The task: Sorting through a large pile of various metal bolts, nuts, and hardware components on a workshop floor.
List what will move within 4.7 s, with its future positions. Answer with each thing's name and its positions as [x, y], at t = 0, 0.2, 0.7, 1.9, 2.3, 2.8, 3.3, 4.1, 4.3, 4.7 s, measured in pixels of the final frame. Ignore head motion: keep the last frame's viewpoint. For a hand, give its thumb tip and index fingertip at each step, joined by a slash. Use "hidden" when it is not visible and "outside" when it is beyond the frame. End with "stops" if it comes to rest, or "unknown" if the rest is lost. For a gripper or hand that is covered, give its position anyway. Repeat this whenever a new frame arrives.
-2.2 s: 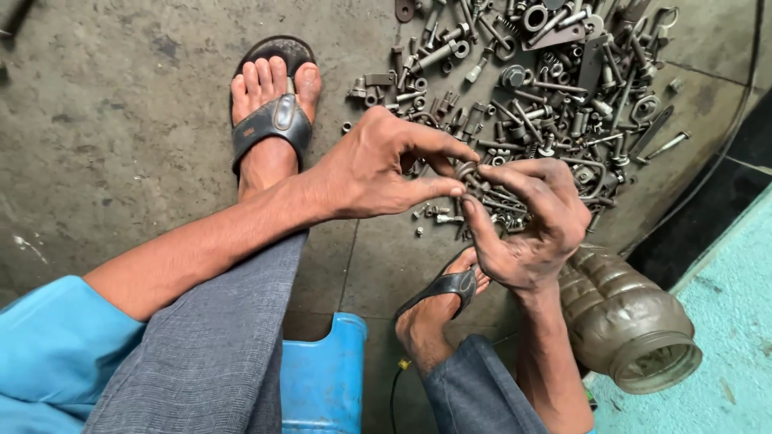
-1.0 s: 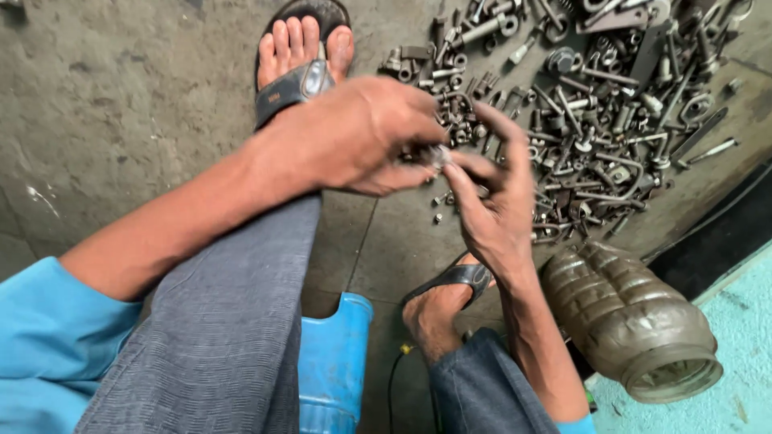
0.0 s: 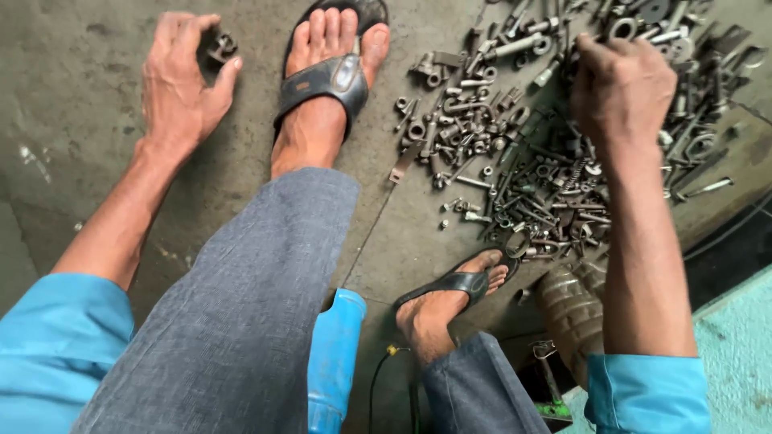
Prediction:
bunch of coil springs: hidden [586, 75] [504, 157] hidden [545, 147] [475, 130] [414, 119] [329, 64] [342, 63] [462, 136]
left hand: [229, 66]/[210, 29] [234, 42]/[221, 5] [493, 192]/[522, 126] [146, 42]/[167, 43] [567, 174]/[558, 171] [520, 80]/[510, 102] [451, 84]/[448, 104] [350, 5]/[361, 26] [361, 19]/[372, 33] [494, 155]/[477, 144]
right hand: [596, 42]/[590, 51] [583, 71]/[598, 69] [514, 163]/[521, 156] [592, 194]/[595, 198] [603, 251]/[586, 239] [625, 195]/[627, 192] [639, 201]/[652, 197] [670, 233]/[666, 248] [659, 223]/[659, 250] [578, 212]/[576, 207]

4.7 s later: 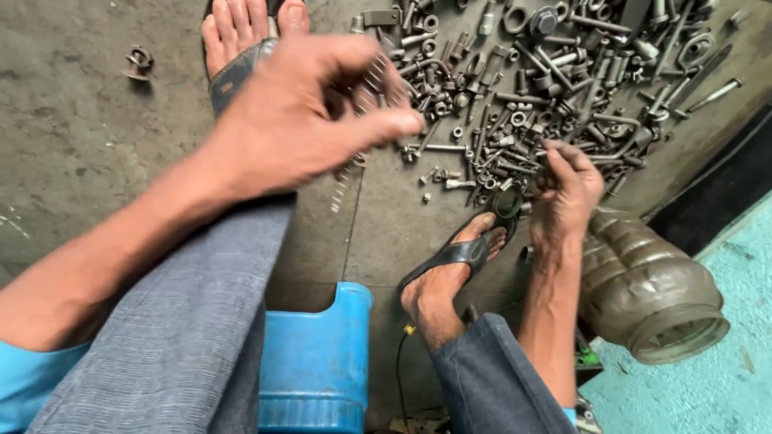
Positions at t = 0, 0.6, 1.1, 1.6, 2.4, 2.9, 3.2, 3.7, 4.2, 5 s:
bunch of coil springs: [365, 108] [377, 109] [394, 114] [546, 185] [473, 144] [389, 99] [341, 73] [320, 54] outside [302, 64]
thin hooked spring: hidden hidden [603, 181] [616, 217] [512, 183] hidden hidden hidden hidden hidden
left hand: [406, 121]/[389, 112] [406, 108]/[401, 110] [423, 136]/[414, 131] [532, 215]/[545, 170] [489, 183]/[476, 162] unknown
right hand: [553, 152]/[551, 146] [600, 105]/[600, 90] [631, 182]/[623, 174] [626, 222]/[603, 223] [535, 187]/[521, 179] [596, 190]/[597, 177] [519, 166]/[534, 138] [577, 172]/[592, 155] [514, 204]/[521, 180] [628, 164]/[634, 137]

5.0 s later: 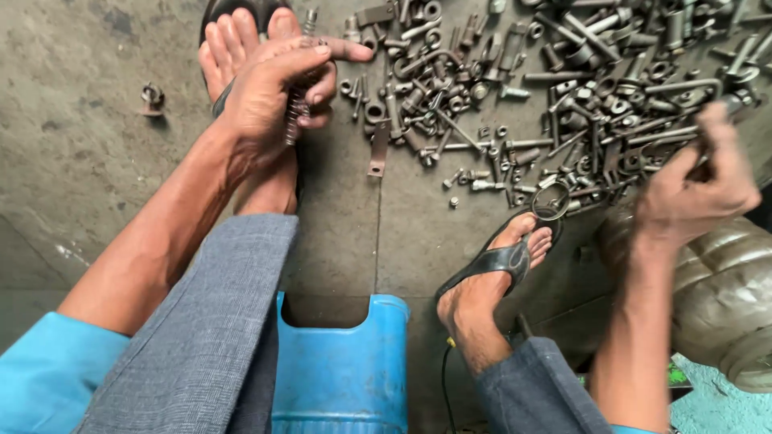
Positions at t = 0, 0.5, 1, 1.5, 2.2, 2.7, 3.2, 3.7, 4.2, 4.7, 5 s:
bunch of coil springs: [298, 90] [307, 97] [313, 73] [311, 82] [314, 100] [322, 103] [320, 94] [331, 86] [327, 85] [328, 84] [321, 87]
left hand: [332, 53]/[361, 59] [331, 72]/[364, 70] [352, 87]/[363, 89] [339, 71]/[355, 98] [336, 64]/[348, 85] [339, 63]/[352, 84] [341, 59]/[355, 87] [351, 54]/[361, 82] [342, 51]/[352, 77] [345, 56]/[358, 80] [344, 58]/[356, 82]
right hand: [693, 145]/[697, 111] [528, 189]/[504, 156] [469, 149]/[445, 105] [490, 199]/[481, 173] [567, 189]/[633, 133] [526, 188]/[528, 175] [483, 207]/[500, 160] [554, 196]/[633, 157] [535, 207]/[562, 151] [636, 204]/[644, 181] [577, 203]/[612, 195]

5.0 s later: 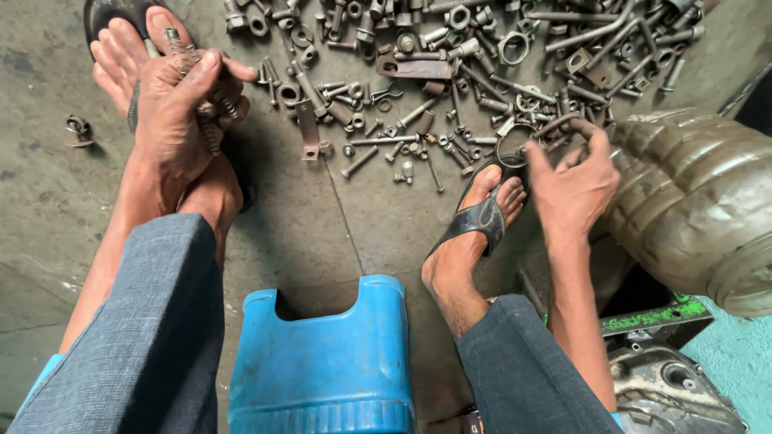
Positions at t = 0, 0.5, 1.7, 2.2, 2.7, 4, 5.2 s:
bunch of coil springs: [203, 90] [209, 89] [195, 88] [199, 78] [193, 80] [204, 70] [184, 58]
left hand: [213, 54]/[244, 75] [212, 56]/[244, 77] [199, 51]/[231, 71] [202, 45]/[235, 63] [204, 55]/[241, 75] [200, 36]/[236, 56] [200, 37]/[236, 53]
right hand: [535, 144]/[574, 126] [505, 140]/[543, 120] [502, 138]/[522, 100] [505, 133]/[526, 95] [501, 128]/[540, 74] [507, 71]/[532, 5] [463, 1]/outside

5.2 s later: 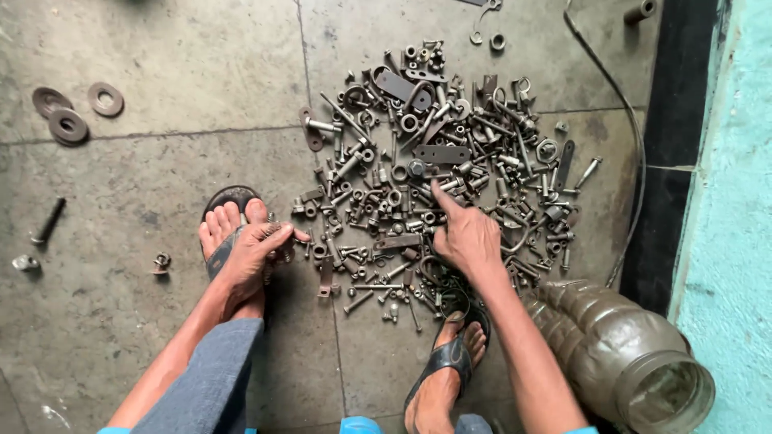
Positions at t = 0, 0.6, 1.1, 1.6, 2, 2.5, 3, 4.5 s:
right hand: [444, 227]/[436, 178] [503, 171]/[477, 135] [490, 224]/[487, 212] [486, 231]/[482, 215] [493, 231]/[474, 202] [520, 188]/[511, 139] [493, 251]/[475, 228] [442, 263]/[446, 256]

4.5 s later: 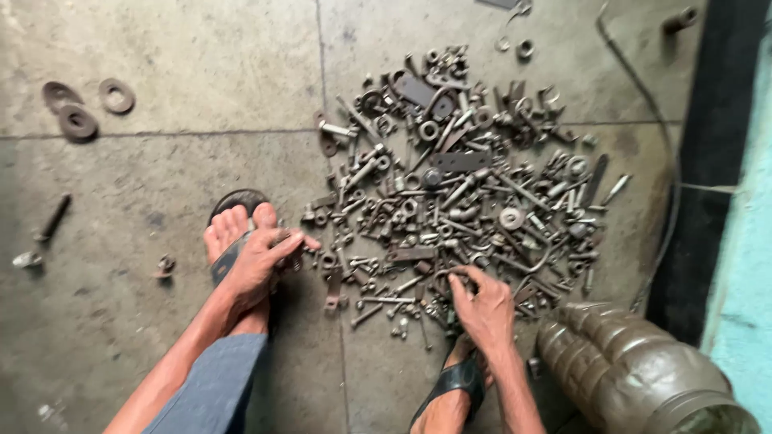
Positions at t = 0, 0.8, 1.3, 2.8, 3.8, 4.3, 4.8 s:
round threaded metal cap: [432, 178] [432, 178] [470, 238] outside outside outside [2, 263]
left hand: [297, 241]/[312, 252] [297, 242]/[312, 251] [302, 249]/[317, 256] [617, 294]/[667, 328] unknown
right hand: [451, 281]/[455, 273] [426, 205]/[433, 179] [487, 246]/[472, 225] outside outside outside [51, 250]/outside

